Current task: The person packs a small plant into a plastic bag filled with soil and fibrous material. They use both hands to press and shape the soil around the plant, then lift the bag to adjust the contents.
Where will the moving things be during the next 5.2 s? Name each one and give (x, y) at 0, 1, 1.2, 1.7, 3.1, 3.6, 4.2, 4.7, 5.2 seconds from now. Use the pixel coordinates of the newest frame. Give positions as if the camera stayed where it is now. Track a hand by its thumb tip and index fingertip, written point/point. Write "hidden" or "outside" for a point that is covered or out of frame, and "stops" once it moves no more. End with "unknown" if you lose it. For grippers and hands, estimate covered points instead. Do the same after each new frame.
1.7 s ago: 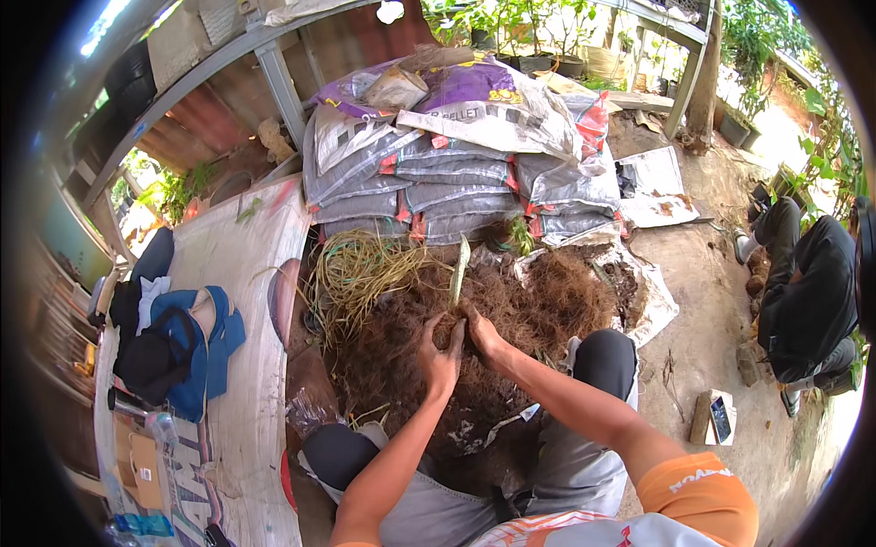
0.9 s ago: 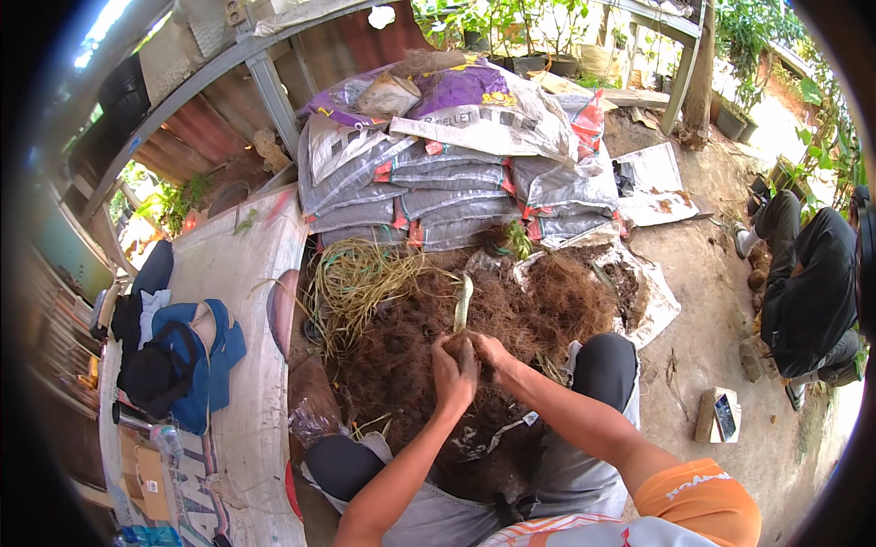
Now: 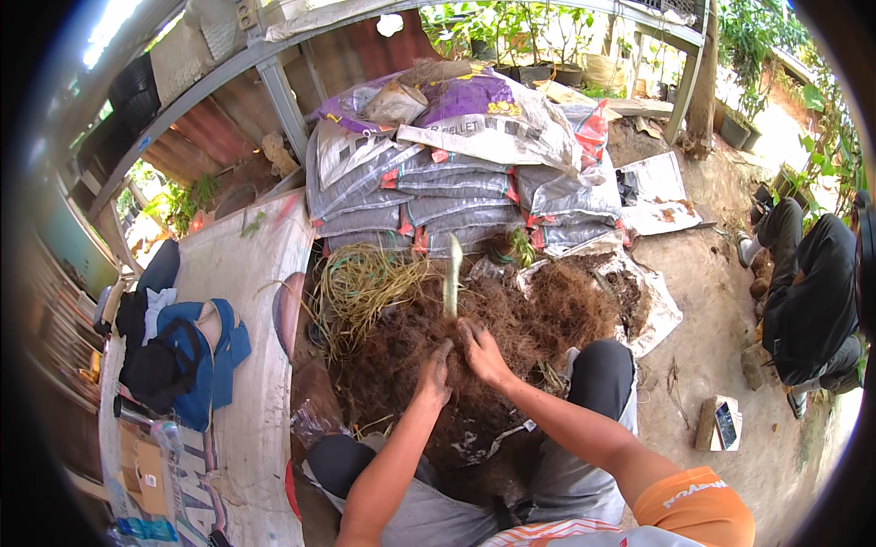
left hand: (447, 339)/(454, 336) (439, 335)/(456, 332) (437, 332)/(453, 328) (445, 333)/(441, 326) (434, 331)/(431, 326) (447, 326)/(440, 324) (426, 325)/(438, 322) (448, 324)/(411, 321) (455, 336)/(456, 322)
right hand: (459, 327)/(449, 320) (449, 345)/(452, 333) (444, 347)/(447, 320) (483, 306)/(463, 308) (463, 314)/(440, 326) (458, 324)/(445, 323) (466, 302)/(439, 315) (461, 324)/(440, 324) (458, 327)/(444, 325)

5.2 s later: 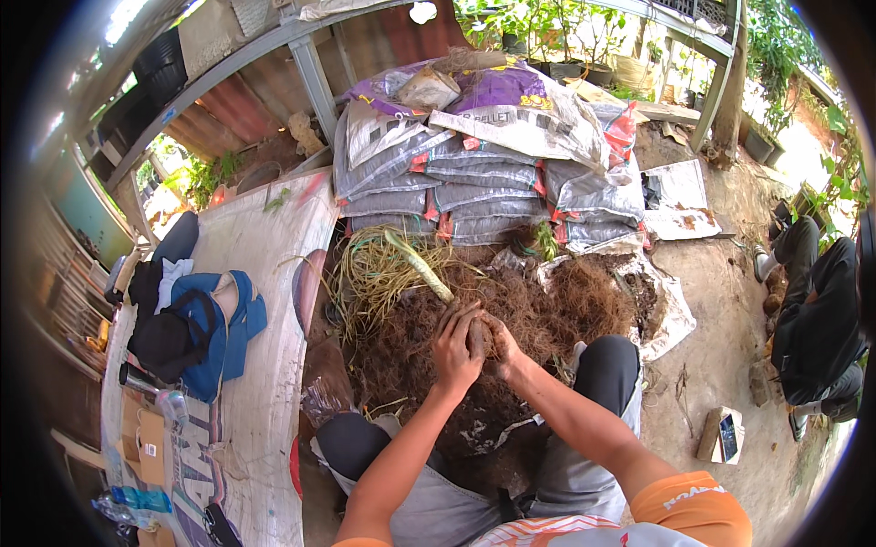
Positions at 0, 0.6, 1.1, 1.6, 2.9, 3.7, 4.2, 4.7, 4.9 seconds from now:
small plant with brown fiber root ball: (474, 331) (483, 333) (482, 338) (484, 343) (496, 330) (480, 329) (484, 332) (489, 334) (487, 340)
left hand: (475, 321)/(478, 308) (491, 330)/(490, 306) (494, 332)/(494, 313) (500, 341)/(497, 334) (511, 332)/(495, 307) (485, 319)/(475, 312) (505, 339)/(494, 318) (508, 337)/(502, 315) (507, 346)/(504, 327)
right hand: (478, 314)/(464, 311) (485, 319)/(472, 316) (494, 315)/(474, 316) (494, 323)/(481, 325) (511, 310)/(494, 309) (489, 307)/(475, 305) (493, 308)/(478, 305) (496, 312)/(480, 312) (491, 314)/(478, 315)

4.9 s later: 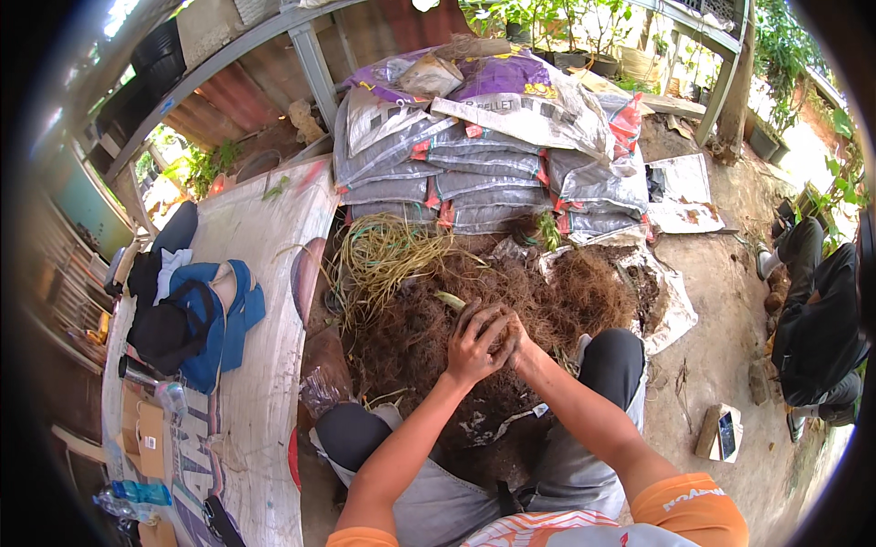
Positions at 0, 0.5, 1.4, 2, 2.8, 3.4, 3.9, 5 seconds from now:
left hand: (509, 336)/(506, 317) (511, 337)/(511, 322) (513, 333)/(505, 314) (469, 308)/(479, 308) (475, 305)/(458, 292) (498, 328)/(499, 312) (492, 328)/(493, 310) (485, 314)/(473, 300)

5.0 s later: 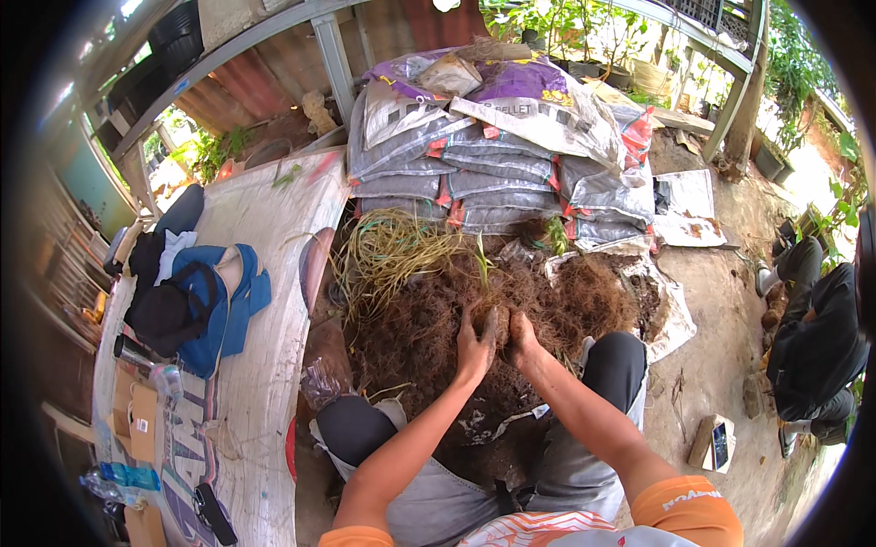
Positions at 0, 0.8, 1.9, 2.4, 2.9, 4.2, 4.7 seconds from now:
small plant with brown fiber root ball: (493, 323) (492, 325) (537, 293) (539, 292) (529, 295) stops
left hand: (495, 312)/(483, 298) (511, 326)/(511, 312) (437, 325)/(416, 307) (439, 324)/(424, 299) (447, 304)/(420, 293) (428, 292)/(409, 280) (456, 332)/(448, 311)
right hand: (506, 302)/(487, 300) (499, 305)/(488, 304) (552, 275)/(535, 267) (556, 275)/(538, 267) (547, 276)/(530, 271) stops

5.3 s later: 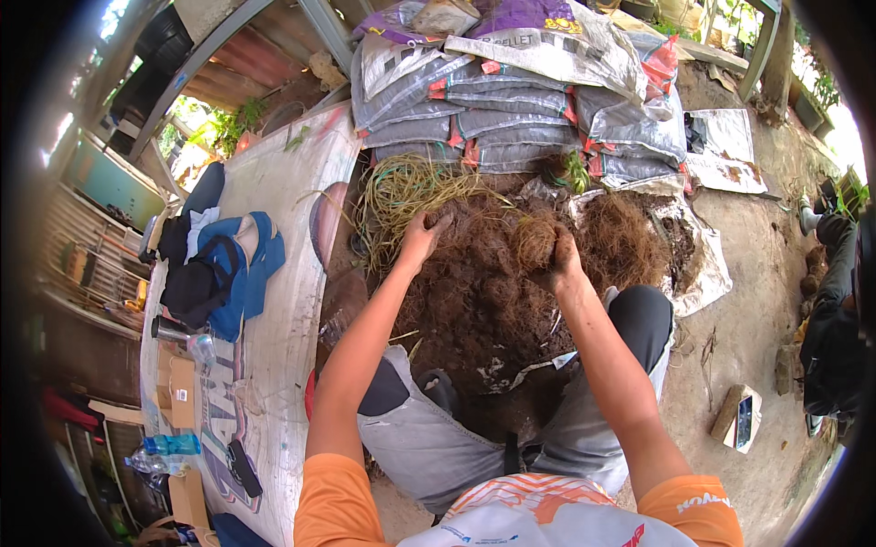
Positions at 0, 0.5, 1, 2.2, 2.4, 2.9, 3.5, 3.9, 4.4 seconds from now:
small plant with brown fiber root ball: (532, 241) (519, 249) (518, 247) (506, 255) (506, 257) (495, 256) (490, 266) (490, 258) (497, 255)
left hand: (450, 220)/(433, 211) (475, 219)/(460, 209) (507, 250)/(494, 222) (497, 235)/(494, 231) (502, 240)/(500, 239) (483, 244)/(485, 239) (470, 225)/(470, 231) (472, 230)/(486, 228) (492, 241)/(483, 236)
right hand: (551, 220)/(529, 216) (533, 228)/(512, 222) (538, 227)/(516, 221) (519, 236)/(507, 233) (517, 239)/(508, 232) (505, 240)/(502, 234) (492, 246)/(493, 241) (494, 243)/(495, 232) (508, 235)/(497, 232)

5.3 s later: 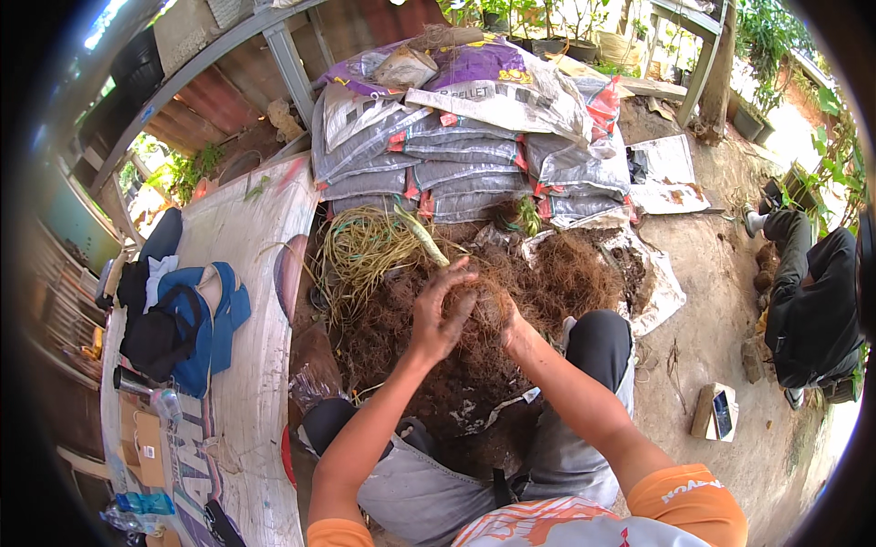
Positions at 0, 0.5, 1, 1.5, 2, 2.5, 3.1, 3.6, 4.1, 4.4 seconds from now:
small plant with brown fiber root ball: (475, 301) (472, 317) (478, 321) (473, 303) (478, 303) (476, 327) (480, 295) (466, 299) (460, 308) (468, 309)
left hand: (476, 298)/(472, 273) (496, 322)/(496, 306) (493, 327)/(495, 317) (457, 288)/(446, 269) (478, 297)/(466, 271) (499, 336)/(496, 324) (484, 306)/(460, 269) (454, 289)/(446, 283) (473, 306)/(453, 277) (495, 328)/(487, 295)
right hand: (480, 280)/(462, 273) (483, 294)/(470, 291) (485, 293)/(475, 296) (485, 279)/(466, 280) (485, 279)/(467, 276) (476, 301)/(466, 304) (497, 275)/(477, 275) (485, 273)/(472, 271) (477, 284)/(458, 286) (483, 280)/(463, 278)

